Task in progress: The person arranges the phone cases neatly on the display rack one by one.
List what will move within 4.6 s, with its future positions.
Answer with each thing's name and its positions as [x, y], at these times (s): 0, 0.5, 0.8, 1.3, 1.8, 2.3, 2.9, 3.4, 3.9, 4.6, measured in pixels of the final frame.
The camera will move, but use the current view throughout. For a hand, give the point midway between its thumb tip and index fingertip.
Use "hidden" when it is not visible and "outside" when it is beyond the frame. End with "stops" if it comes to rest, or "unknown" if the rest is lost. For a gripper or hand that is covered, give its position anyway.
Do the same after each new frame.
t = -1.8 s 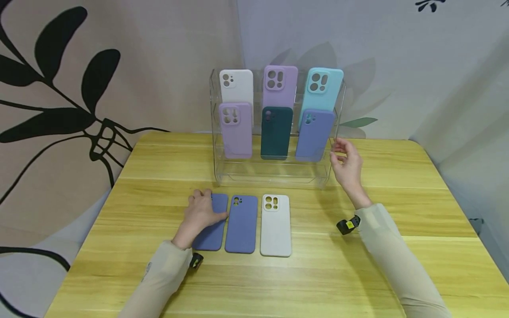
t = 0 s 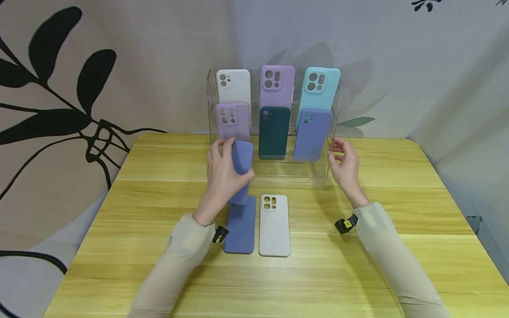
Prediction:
slate blue phone case: [238, 173] [243, 154] [242, 148] [237, 148] [236, 152] [236, 157] [236, 161] stops
left hand: [237, 153] [244, 137] [243, 131] [238, 133] [236, 137] [237, 142] [238, 148] [236, 149] [231, 160] [242, 199]

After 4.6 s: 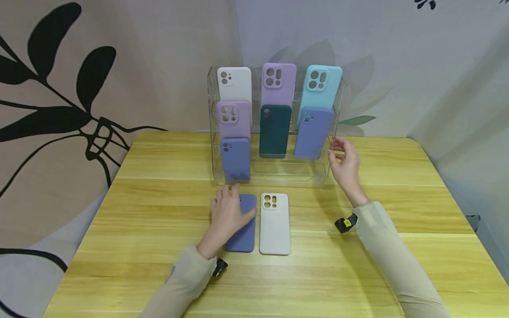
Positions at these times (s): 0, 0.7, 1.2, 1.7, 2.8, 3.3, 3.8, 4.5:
periwinkle blue phone case: [240, 223] [240, 223] [240, 222] [239, 222] [258, 195] [276, 170] [280, 154] [278, 154]
left hand: [243, 197] [242, 206] [242, 206] [243, 205] [259, 178] [278, 153] [282, 142] [278, 141]

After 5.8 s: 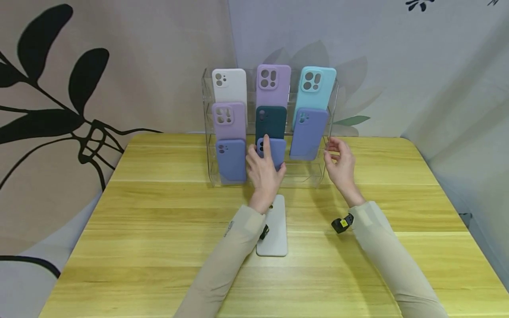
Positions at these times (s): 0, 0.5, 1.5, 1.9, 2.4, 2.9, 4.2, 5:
white phone case: [271, 225] [271, 225] [271, 225] [271, 225] [272, 225] [270, 228] [289, 200] [306, 152]
left hand: [270, 148] [271, 152] [270, 195] [272, 202] [272, 206] [275, 210] [296, 182] [315, 135]

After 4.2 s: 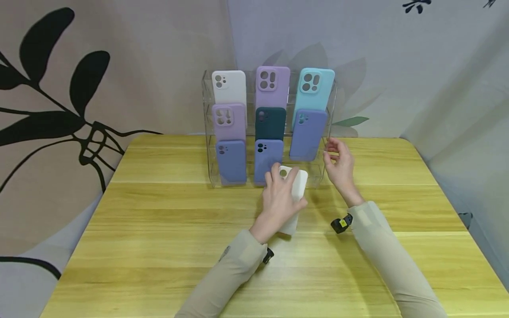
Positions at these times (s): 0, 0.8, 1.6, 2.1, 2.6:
white phone case: [289, 201] [306, 153] [308, 153] [306, 159] [304, 162]
left hand: [296, 182] [314, 136] [314, 138] [311, 145] [308, 148]

